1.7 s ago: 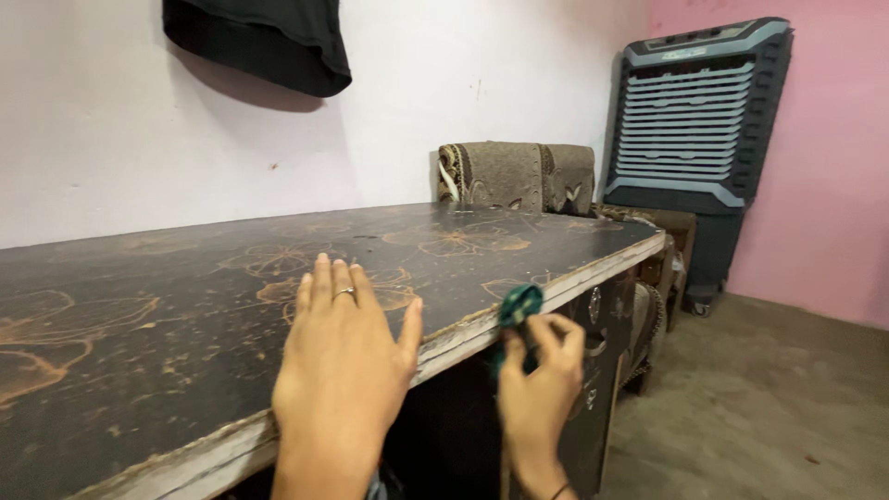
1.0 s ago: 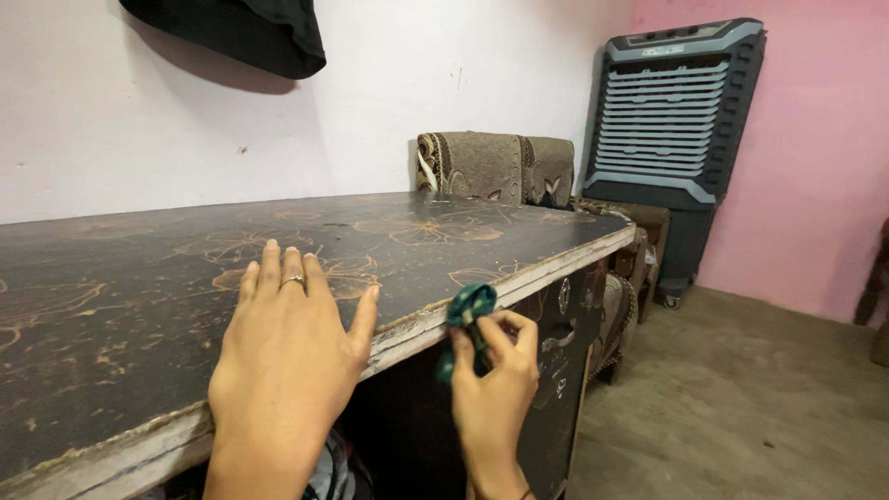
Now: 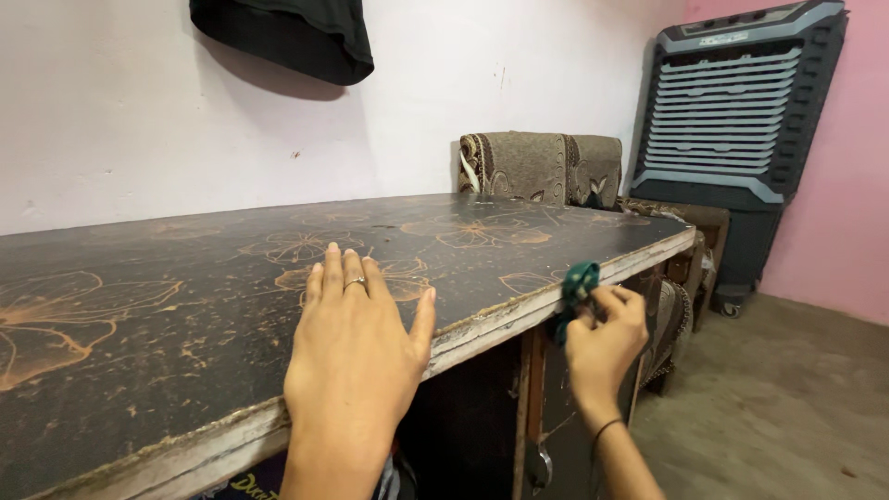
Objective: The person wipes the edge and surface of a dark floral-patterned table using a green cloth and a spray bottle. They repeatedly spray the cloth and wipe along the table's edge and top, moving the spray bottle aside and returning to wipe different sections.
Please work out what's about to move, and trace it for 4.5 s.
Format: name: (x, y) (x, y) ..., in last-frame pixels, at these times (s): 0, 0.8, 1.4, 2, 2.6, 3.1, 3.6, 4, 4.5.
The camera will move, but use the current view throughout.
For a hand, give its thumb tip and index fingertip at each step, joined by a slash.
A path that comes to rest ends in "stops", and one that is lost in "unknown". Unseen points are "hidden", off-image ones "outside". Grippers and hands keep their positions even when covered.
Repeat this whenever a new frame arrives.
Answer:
green patterned cloth: (578, 287) (563, 287) (574, 289) (556, 291) (542, 295) (536, 300) (568, 287) (581, 286) (553, 293)
left hand: (430, 293)/(359, 251) (484, 310)/(476, 303) (504, 293)/(471, 308) (502, 294)/(467, 310) (502, 296)/(465, 313) (505, 296)/(471, 312) (521, 293)/(482, 310) (532, 297)/(493, 314) (525, 289)/(487, 311)
right hand: (586, 310)/(589, 287) (567, 301)/(575, 278) (568, 298)/(583, 285) (557, 302)/(565, 283) (552, 315)/(552, 290) (539, 323)/(547, 301) (568, 310)/(575, 290) (591, 307)/(594, 283) (559, 323)/(566, 297)

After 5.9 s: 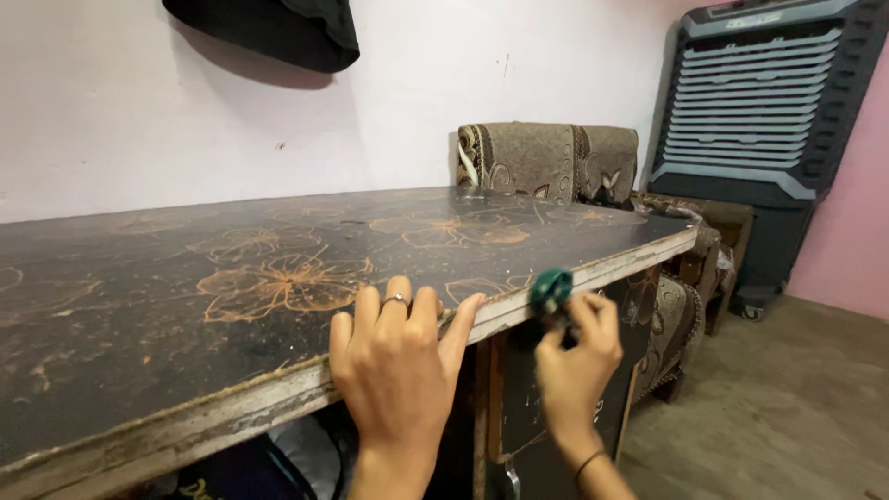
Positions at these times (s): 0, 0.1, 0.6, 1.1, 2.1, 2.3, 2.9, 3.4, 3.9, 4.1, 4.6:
green patterned cloth: (549, 296) (569, 286) (547, 301) (572, 285) (552, 278) (577, 268) (578, 272) (578, 278) (617, 264) (582, 279) (616, 263)
left hand: (476, 302)/(424, 324) (479, 303)/(424, 322) (501, 301)/(455, 301) (508, 289)/(470, 294) (519, 279)/(478, 288) (525, 281)/(482, 289) (549, 276)/(498, 291) stops
right hand: (559, 324)/(567, 295) (580, 313)/(584, 282) (549, 333)/(556, 307) (562, 300)/(579, 286) (548, 302)/(558, 286) (582, 290)/(588, 270) (589, 303)/(590, 280) (573, 304)/(583, 289) (615, 280)/(623, 261) (581, 302)/(591, 286) (615, 279)/(621, 265)

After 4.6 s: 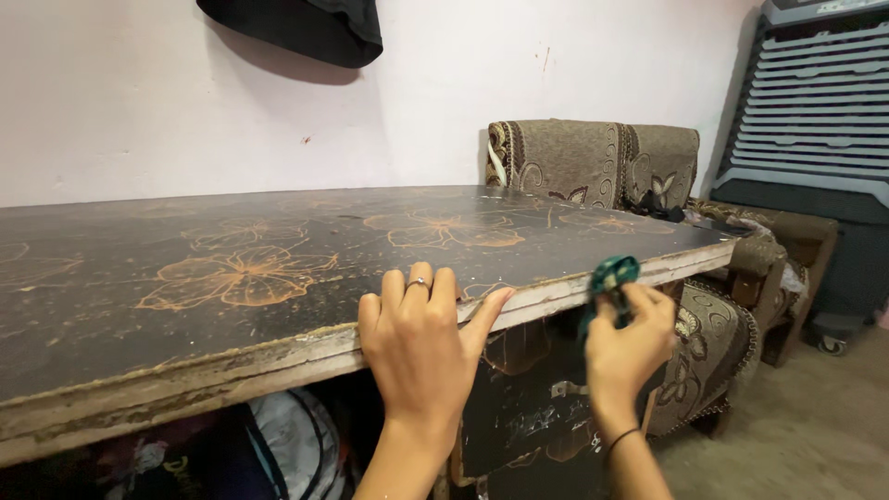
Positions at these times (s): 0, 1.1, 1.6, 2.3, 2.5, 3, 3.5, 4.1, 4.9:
green patterned cloth: (611, 281) (606, 288) (583, 293) (591, 293) (607, 291) (611, 284) (657, 277) (650, 286) (664, 278)
left hand: (508, 292)/(447, 308) (503, 296)/(444, 314) (504, 298)/(441, 317) (504, 300)/(443, 317) (506, 302)/(442, 318) (495, 289)/(440, 303) (600, 301)/(579, 291) (607, 291)/(581, 286) (609, 292)/(583, 286)
right hand: (608, 298)/(617, 283) (614, 313)/(615, 286) (587, 326)/(594, 298) (586, 320)/(594, 305) (613, 321)/(612, 292) (609, 313)/(618, 294) (665, 298)/(671, 273) (658, 302)/(663, 278) (668, 304)/(676, 280)

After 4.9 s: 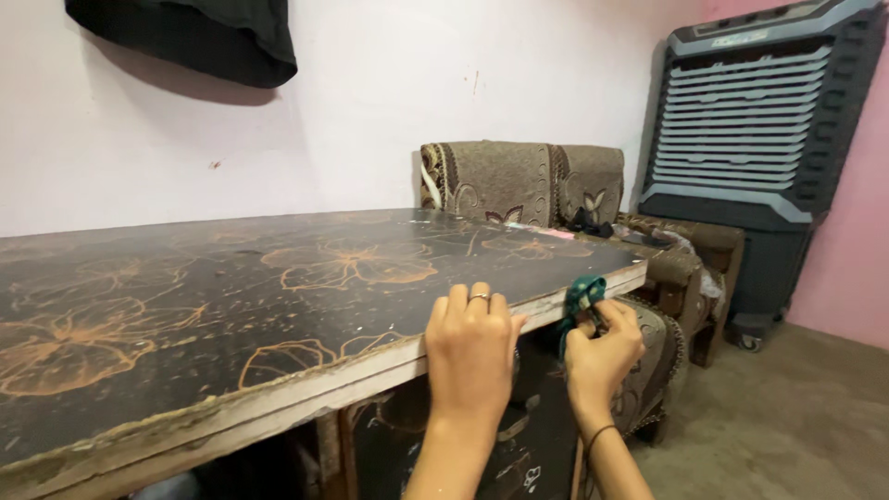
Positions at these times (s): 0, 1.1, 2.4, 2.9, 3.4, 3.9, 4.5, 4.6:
green patterned cloth: (582, 299) (570, 308) (619, 284) (597, 298) (596, 302) (629, 283) (636, 279) (627, 285)
left hand: (524, 321)/(499, 317) (543, 318)/(500, 310) (563, 293)/(517, 302) stops
right hand: (587, 324)/(593, 300) (576, 334)/(580, 310) (627, 306)/(632, 285) (602, 322)/(607, 298) (597, 322)/(608, 308) (630, 305)/(638, 283) (641, 295)/(652, 275) (631, 306)/(639, 287)

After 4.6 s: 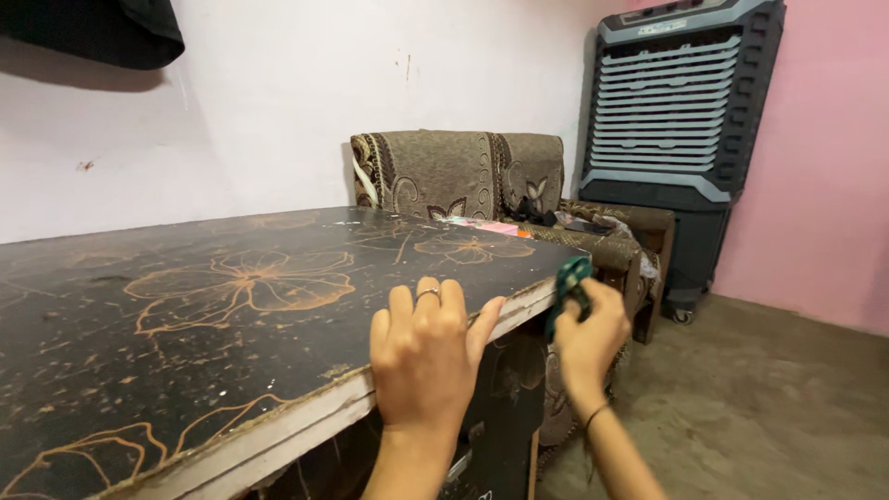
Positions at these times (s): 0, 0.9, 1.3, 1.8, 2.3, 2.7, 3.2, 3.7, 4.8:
green patterned cloth: (571, 282) (561, 292) (588, 273) (592, 268) (592, 268) (577, 282) (472, 222) (11, 203) hidden
left hand: (498, 301)/(443, 318) (501, 300)/(447, 321) (500, 301)/(445, 327) (499, 301)/(446, 322) (498, 298)/(443, 321) (498, 303)/(445, 321) (464, 337)/(435, 331) outside unknown
right hand: (575, 303)/(583, 283) (570, 318)/(571, 297) (593, 293)/(600, 273) (597, 287)/(602, 271) (597, 287)/(602, 274) (578, 299)/(590, 278) (482, 245)/(486, 203) (34, 203)/(13, 143) outside

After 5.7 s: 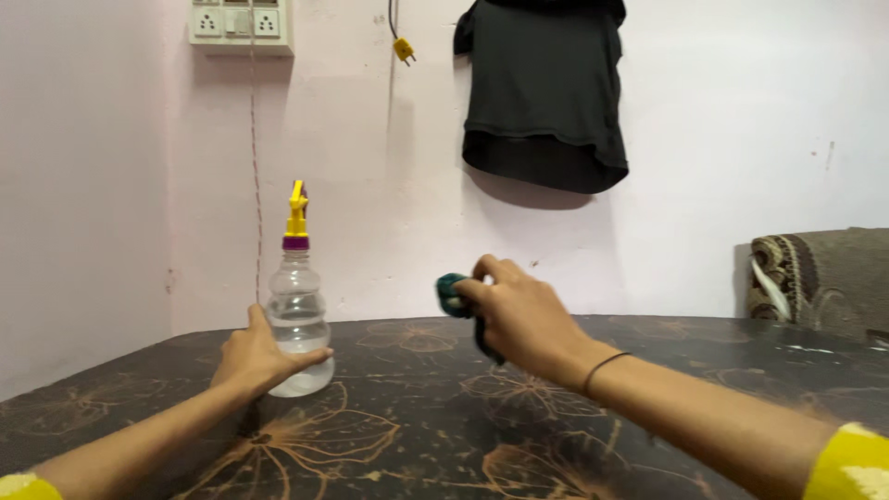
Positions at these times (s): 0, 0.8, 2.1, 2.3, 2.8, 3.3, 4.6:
green patterned cloth: (460, 301) outside hidden hidden hidden hidden hidden
clear spray bottle with yellow and purple trigger: (297, 299) (716, 337) outside outside outside hidden hidden
left hand: (326, 354)/(264, 320) (826, 440)/(699, 370) unknown
right hand: (490, 311)/(460, 289) outside outside unknown

